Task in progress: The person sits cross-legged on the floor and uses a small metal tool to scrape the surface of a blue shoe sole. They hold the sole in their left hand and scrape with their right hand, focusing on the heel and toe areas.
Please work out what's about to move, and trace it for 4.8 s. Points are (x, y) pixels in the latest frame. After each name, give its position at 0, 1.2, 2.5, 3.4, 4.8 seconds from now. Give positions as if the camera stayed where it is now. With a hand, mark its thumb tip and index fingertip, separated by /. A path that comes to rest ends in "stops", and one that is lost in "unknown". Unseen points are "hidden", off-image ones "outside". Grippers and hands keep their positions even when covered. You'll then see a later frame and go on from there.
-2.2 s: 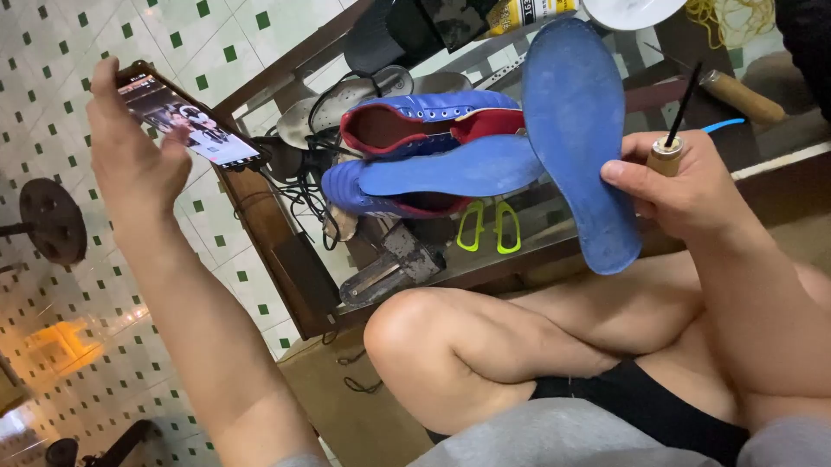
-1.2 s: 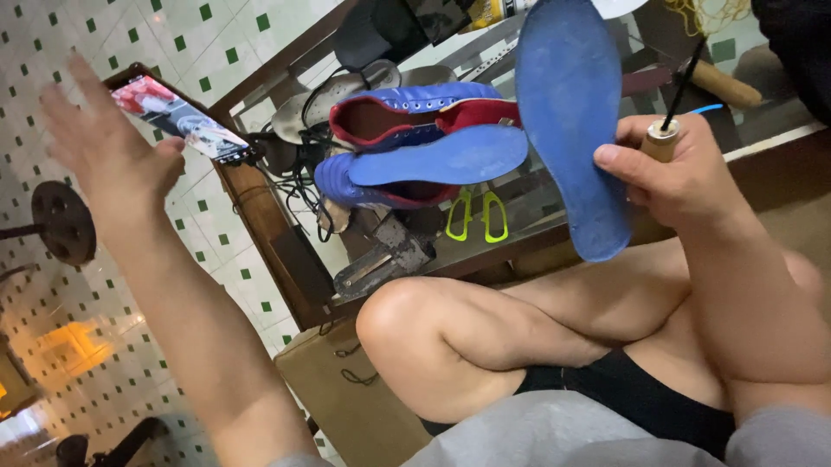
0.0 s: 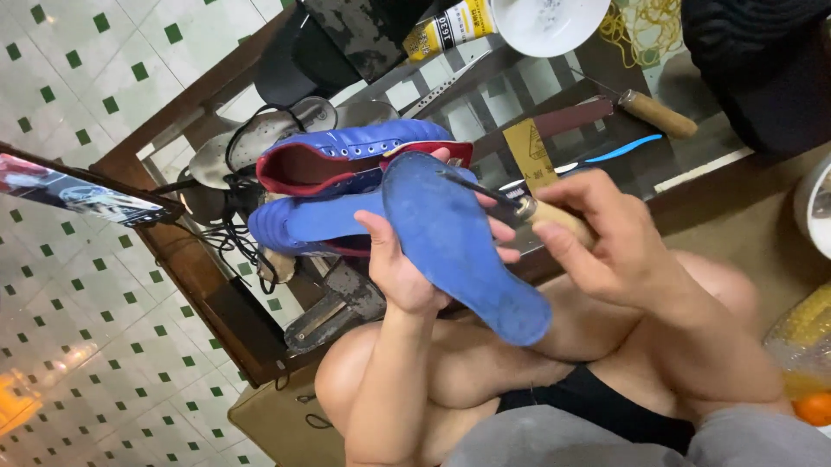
blue shoe sole: (454, 246) (462, 246) (475, 241) stops
metal scraping tool with wooden handle: (519, 206) (527, 202) (532, 199) (538, 208) (532, 224)
left hand: (352, 211)/(437, 148) (386, 196)/(448, 143) (410, 206)/(481, 156) (412, 202)/(481, 154) (410, 195)/(480, 152)
right hand: (549, 232)/(546, 195) (546, 218)/(539, 199) (552, 234)/(542, 197) (560, 243)/(548, 208) (558, 257)/(539, 222)

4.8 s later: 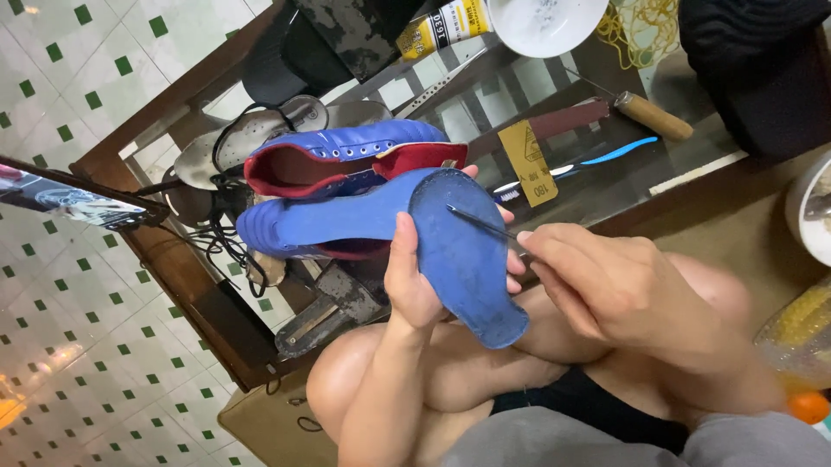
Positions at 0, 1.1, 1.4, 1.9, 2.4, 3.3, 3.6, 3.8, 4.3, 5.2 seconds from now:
blue shoe sole: (465, 257) (461, 257) (456, 257) (452, 256) (456, 256) (459, 256) (461, 255) (458, 253) (462, 253) (474, 294)
metal scraping tool with wooden handle: (522, 243) (534, 240) (526, 244) (508, 239) (508, 238) (508, 232) (511, 231) (520, 236) (505, 225) (600, 199)
left hand: (400, 214)/(468, 167) (390, 206)/(465, 163) (381, 208)/(454, 163) (380, 211)/(452, 163) (385, 209)/(454, 162) (388, 210)/(456, 162) (391, 209)/(459, 161) (389, 208)/(456, 161) (393, 203)/(469, 162) (439, 206)/(522, 215)
right hand: (548, 274)/(528, 241) (563, 264)/(566, 241) (558, 268)/(553, 248) (537, 261)/(534, 243) (536, 263)/(533, 244) (535, 256)/(533, 237) (540, 256)/(535, 234) (548, 261)/(545, 240) (533, 242)/(528, 227) (647, 208)/(620, 187)

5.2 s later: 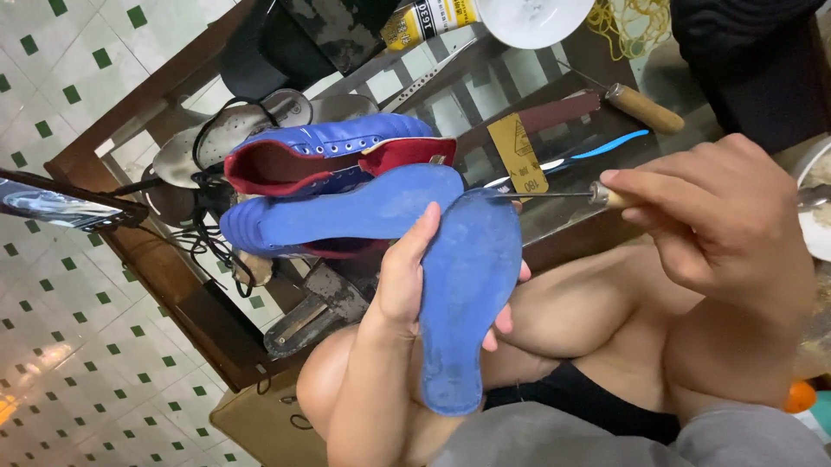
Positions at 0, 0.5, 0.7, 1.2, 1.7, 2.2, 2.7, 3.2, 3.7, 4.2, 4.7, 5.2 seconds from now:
blue shoe sole: (465, 292) (463, 288) (463, 286) (462, 284) (455, 277) (449, 272) (451, 271) stops
metal scraping tool with wooden handle: (591, 195) (583, 188) (566, 190) (568, 187) (578, 184) (547, 177) (556, 177) (547, 177) (551, 175) (541, 177) stops
left hand: (429, 203)/(513, 211) (427, 201)/(509, 206) (430, 201)/(509, 206) (428, 201)/(506, 202) (416, 200)/(490, 197) (401, 196)/(482, 192) (408, 198)/(484, 192) (407, 196)/(485, 190) (405, 197)/(483, 194) (410, 197)/(484, 191) stops
right hand: (638, 203)/(610, 182) (649, 206)/(602, 169) (619, 202)/(581, 174) (616, 197)/(581, 169) (631, 196)/(594, 165) (591, 190)/(563, 166) (606, 188)/(572, 163) (593, 189)/(561, 166) (600, 185)/(569, 161) (581, 188)/(550, 165) (591, 189)/(556, 165) (587, 182)/(559, 162)

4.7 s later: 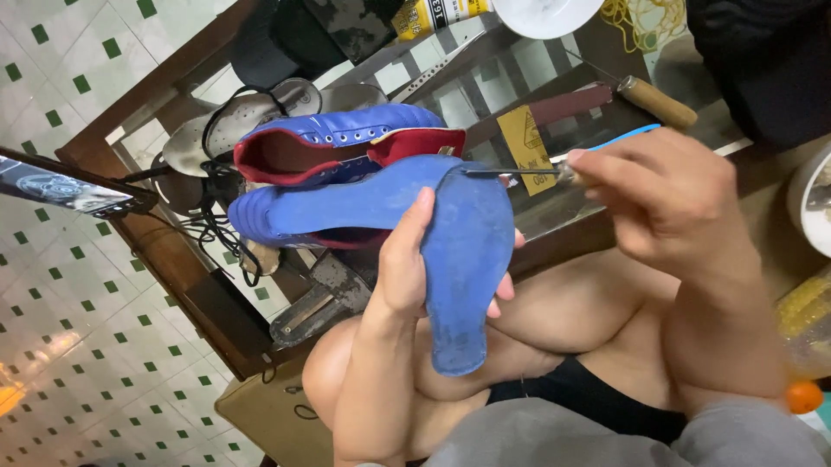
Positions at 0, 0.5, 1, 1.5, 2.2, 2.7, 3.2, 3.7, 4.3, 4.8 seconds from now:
blue shoe sole: (465, 262) (463, 259) (462, 258) (463, 256) (467, 260) (463, 255) (464, 255) (453, 234) (438, 234) (440, 242)
metal scraping tool with wooden handle: (560, 171) (560, 167) (568, 166) (563, 165) (552, 170) (562, 166) (557, 167) (588, 146) (511, 210) (502, 209)
left hand: (422, 189)/(498, 184) (418, 187)/(494, 182) (421, 186)/(501, 180) (418, 185)/(496, 181) (425, 189)/(501, 184) (419, 186)/(499, 182) (417, 185)/(495, 184) (392, 193)/(458, 158) (364, 195)/(431, 146) (358, 188)/(438, 147)
right hand: (608, 185)/(573, 159) (604, 178)/(576, 156) (622, 182)/(583, 153) (615, 180)/(579, 151) (600, 186)/(565, 158) (616, 180)/(580, 151) (600, 180)/(571, 155) (614, 169)/(609, 127) (537, 229)/(531, 205) (518, 236)/(518, 206)

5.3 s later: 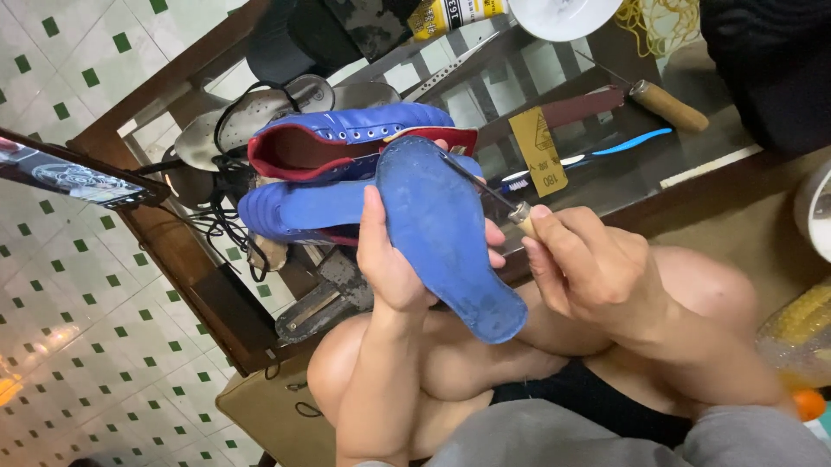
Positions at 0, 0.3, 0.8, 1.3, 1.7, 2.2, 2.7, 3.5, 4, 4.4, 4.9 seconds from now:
blue shoe sole: (443, 239) (449, 239) (453, 239) (449, 240) (451, 240) stops
metal scraping tool with wooden handle: (517, 210) (517, 208) (512, 202) (515, 204) (519, 204) (519, 197) (523, 198) (528, 195) (521, 188) (523, 197) (515, 191)
left hand: (364, 190)/(448, 157) (375, 187)/(456, 151) (384, 186)/(460, 148) (374, 188)/(461, 160) (368, 175)/(483, 194) (388, 186)/(463, 153) (388, 188)/(462, 153) (383, 185)/(468, 160) (381, 183)/(494, 177) (385, 192)/(468, 167) (386, 192)/(461, 156)
right hand: (529, 241)/(530, 211) (531, 240)/(532, 209) (527, 231)/(527, 203) (529, 235)/(528, 205) (530, 235)/(535, 205) (534, 229)/(534, 202) (546, 220)/(543, 197) (541, 225)/(543, 195) (538, 220)/(539, 189) (538, 222)/(537, 196) (531, 219)/(533, 190)

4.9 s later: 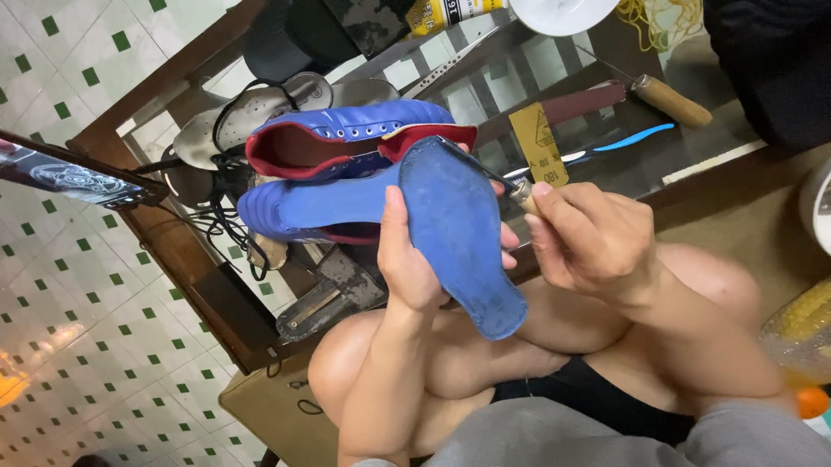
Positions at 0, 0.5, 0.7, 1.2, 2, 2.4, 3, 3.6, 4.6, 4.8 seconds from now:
blue shoe sole: (458, 236) (452, 236) (451, 234) (453, 235) (459, 236) (507, 260) (502, 257) (490, 249) (528, 247) (527, 246)
metal scraping tool with wooden handle: (517, 189) (520, 194) (517, 191) (521, 193) (539, 176) (566, 156) (536, 200) (528, 193) (570, 213) (569, 213)
left hand: (386, 190)/(462, 154) (372, 183)/(484, 173) (372, 182)/(485, 172) (372, 185)/(487, 175) (384, 184)/(493, 171) (461, 198)/(525, 165) (449, 184)/(510, 156) (441, 185)/(507, 164) (491, 211)/(514, 202) (524, 222)/(510, 195)
right hand: (534, 218)/(535, 189) (538, 217)/(538, 190) (535, 216)/(537, 191) (539, 219)/(538, 193) (560, 197)/(563, 141) (570, 177)/(555, 146) (558, 232)/(538, 182) (546, 220)/(531, 177) (544, 191)/(552, 225) (545, 188)/(554, 223)

